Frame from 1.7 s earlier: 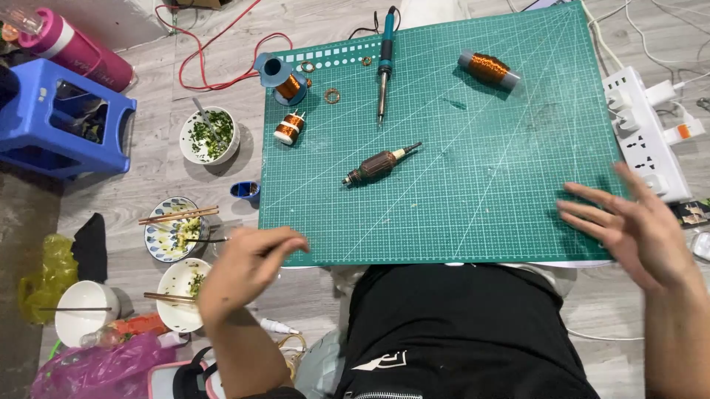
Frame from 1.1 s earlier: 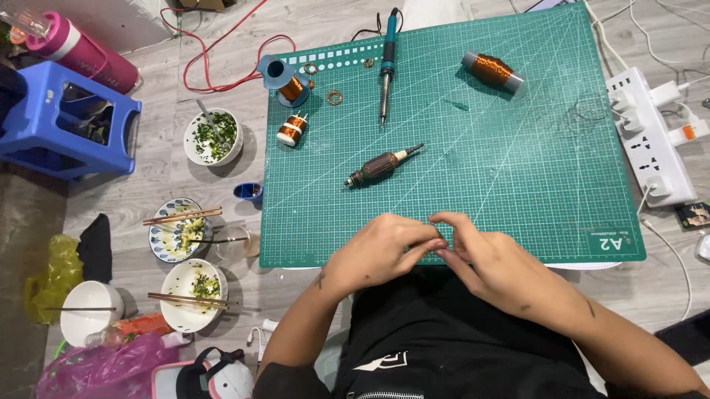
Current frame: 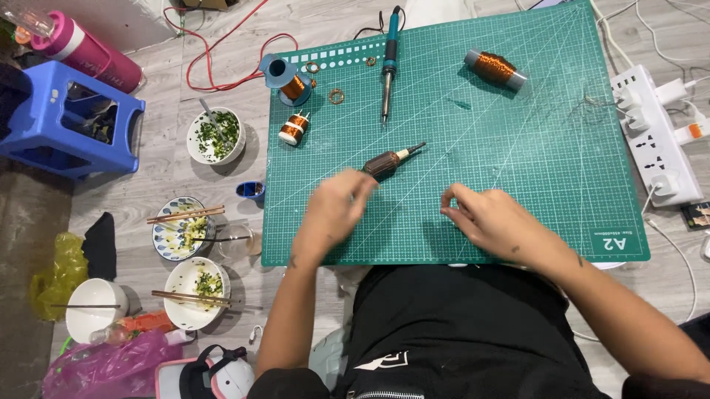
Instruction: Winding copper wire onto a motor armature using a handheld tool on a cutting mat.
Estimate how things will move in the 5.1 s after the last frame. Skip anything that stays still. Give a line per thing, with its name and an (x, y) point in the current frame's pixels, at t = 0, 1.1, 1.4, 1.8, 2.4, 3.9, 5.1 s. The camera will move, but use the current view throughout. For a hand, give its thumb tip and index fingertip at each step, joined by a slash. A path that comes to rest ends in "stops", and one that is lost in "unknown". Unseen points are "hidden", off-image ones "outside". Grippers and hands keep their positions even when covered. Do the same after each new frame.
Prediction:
brown motor armature: (382, 165) (415, 124) (425, 151) (428, 154) (427, 156) (405, 136) (413, 131)
thin loose copper wire: (590, 109) (589, 96) (587, 96) (589, 96) (590, 98) (576, 103) (560, 92)
left hand: (370, 184)/(375, 185) (415, 137)/(411, 109) (420, 166)/(420, 141) (422, 166)/(427, 142) (419, 168)/(423, 146) (402, 147)/(406, 123) (407, 144)/(410, 118)
right hand: (455, 212)/(448, 206) (440, 106)/(441, 106) (446, 123)/(442, 122) (450, 133)/(442, 136) (442, 144)/(432, 144) (438, 150)/(436, 154) (430, 164)/(424, 176)

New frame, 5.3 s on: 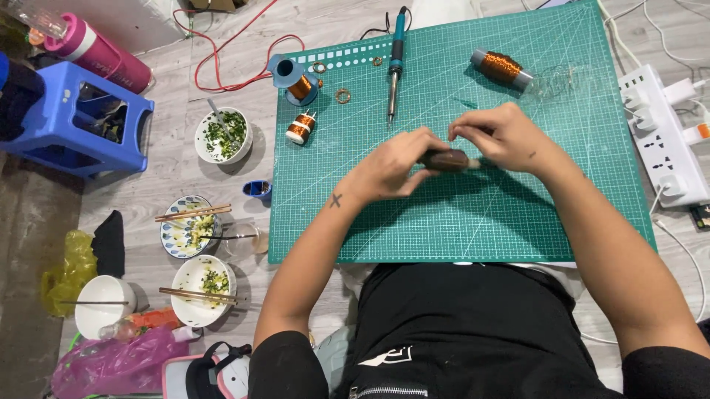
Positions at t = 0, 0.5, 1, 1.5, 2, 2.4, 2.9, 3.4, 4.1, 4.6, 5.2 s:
brown motor armature: (447, 160) (426, 141) (442, 147) (437, 160) (414, 122) (443, 164) (420, 136) (409, 121) (437, 175) (428, 121) (430, 128)
thin loose copper wire: (552, 84) (517, 109) (478, 117) (442, 124) (427, 190) (509, 207) (455, 196) (453, 182) (474, 154) (491, 133) (516, 99)
left hand: (435, 167)/(446, 144) (418, 148)/(425, 130) (437, 161)/(439, 132) (427, 168)/(438, 147) (410, 136)/(412, 110) (434, 174)/(440, 147) (419, 149)/(423, 117) (411, 138)/(410, 105) (426, 186)/(438, 156) (432, 138)/(420, 106) (432, 143)/(425, 113)
right hand: (457, 128)/(449, 134) (449, 150)/(441, 162) (456, 146)/(435, 142) (460, 131)/(449, 137) (440, 169)/(433, 179) (452, 139)/(440, 144) (457, 141)/(468, 151) (454, 146)/(442, 146) (456, 145)/(446, 150) (442, 156)/(438, 156) (459, 120)/(451, 121)

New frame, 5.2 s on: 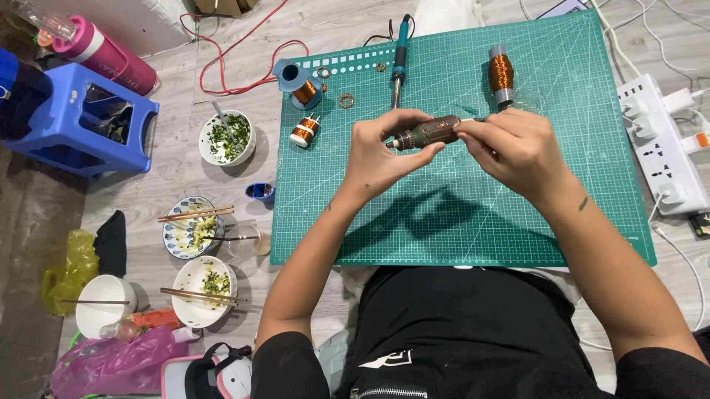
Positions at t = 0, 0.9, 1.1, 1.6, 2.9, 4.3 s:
brown motor armature: (436, 132) (446, 123) (440, 123) (429, 131) (405, 112) (342, 114)
thin loose copper wire: (521, 105) (462, 120) (456, 124) (452, 125) (471, 172) (410, 218)
left hand: (437, 147)/(431, 118) (432, 113)/(444, 99) (426, 108)/(443, 94) (426, 109)/(444, 103) (410, 105)/(425, 77) (331, 108)/(348, 80)
right hand: (464, 125)/(457, 125) (471, 108)/(461, 115) (464, 112)/(457, 118) (460, 120)/(460, 123) (472, 139)/(467, 93) (432, 173)/(409, 124)

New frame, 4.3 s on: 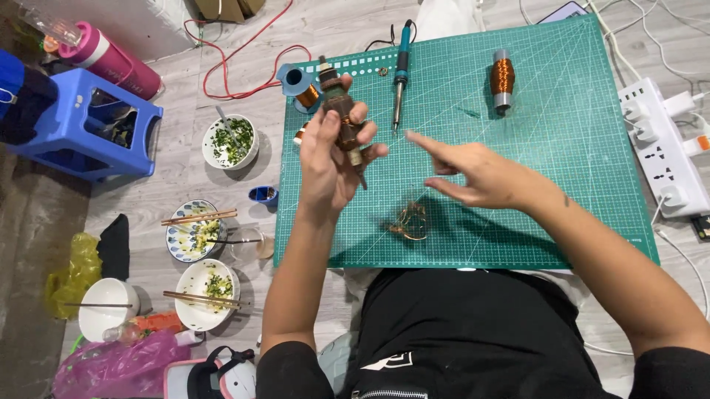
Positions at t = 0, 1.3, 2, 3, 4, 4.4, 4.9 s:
brown motor armature: (343, 117) (318, 142) (432, 146) (437, 139) (435, 133) stops
thin loose copper wire: (410, 221) (410, 221) (410, 221) (478, 217) (469, 213) stops
left hand: (332, 112)/(348, 84) (325, 151)/(337, 119) (438, 147)/(453, 123) (433, 149)/(441, 104) (428, 132)/(444, 114) (430, 148)/(442, 118) (441, 143)/(449, 124)
right hand: (432, 176)/(409, 127) (594, 177)/(577, 169) (452, 162)/(454, 133) (446, 152)/(444, 100) (447, 139)/(446, 133) stops

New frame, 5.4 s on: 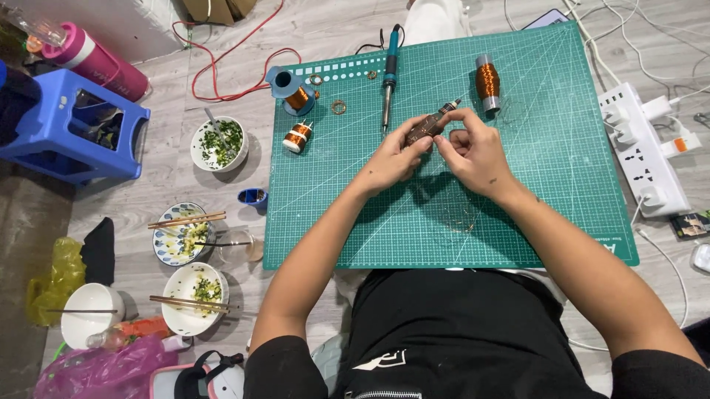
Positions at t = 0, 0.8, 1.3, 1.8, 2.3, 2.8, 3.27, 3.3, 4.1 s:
brown motor armature: (424, 130) (421, 126) (422, 148) (405, 139) (366, 162) (375, 147) (423, 149) (421, 145) (382, 162)
thin loose copper wire: (457, 214) (458, 216) (483, 206) (526, 183) (590, 197) (583, 209) (594, 177) (594, 175) (613, 116)
left hand: (428, 138)/(432, 116) (425, 130)/(427, 116) (428, 161)/(428, 134) (395, 151)/(409, 126) (365, 177)/(372, 148) (375, 153)/(377, 134) (422, 159)/(425, 133) (421, 156)/(423, 130) (384, 172)/(386, 147)
right hand: (441, 137)/(439, 125) (442, 138)/(436, 112) (461, 135)/(447, 127) (504, 139)/(492, 131) (575, 122)/(567, 117) (556, 168)/(546, 166) (459, 181)/(464, 135) (462, 175)/(457, 144) (646, 103)/(629, 105)

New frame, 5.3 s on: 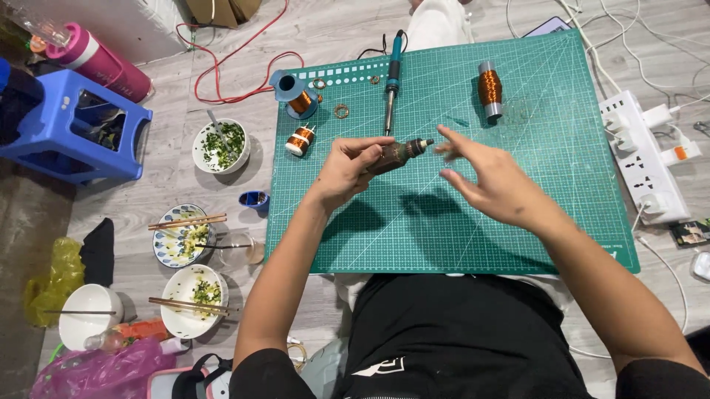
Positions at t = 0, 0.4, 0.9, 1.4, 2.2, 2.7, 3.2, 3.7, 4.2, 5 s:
brown motor armature: (387, 157) (393, 170) (394, 178) (392, 174) (383, 155) (382, 146) (385, 164) (367, 158) (387, 168) (393, 166)
thin loose copper wire: hidden (453, 155) (455, 155) (450, 163) (444, 166) (439, 181) (479, 160) (547, 125) (546, 143) (518, 165)
left hand: (380, 144)/(394, 135) (388, 160)/(399, 149) (389, 172)/(396, 161) (386, 167)/(395, 157) (376, 147)/(385, 136) (373, 138)/(380, 128) (384, 167)/(388, 149) (362, 161)/(366, 142) (391, 174)/(395, 153) (395, 180)/(401, 142)
right hand: (448, 170)/(441, 127) (463, 152)/(446, 150) (481, 142)/(455, 136) (467, 152)/(455, 158) (457, 167)/(449, 162) (457, 170)/(446, 179) (499, 162)/(485, 158) (669, 100)/(649, 107) (706, 126)/(669, 122) (566, 169)/(553, 165)

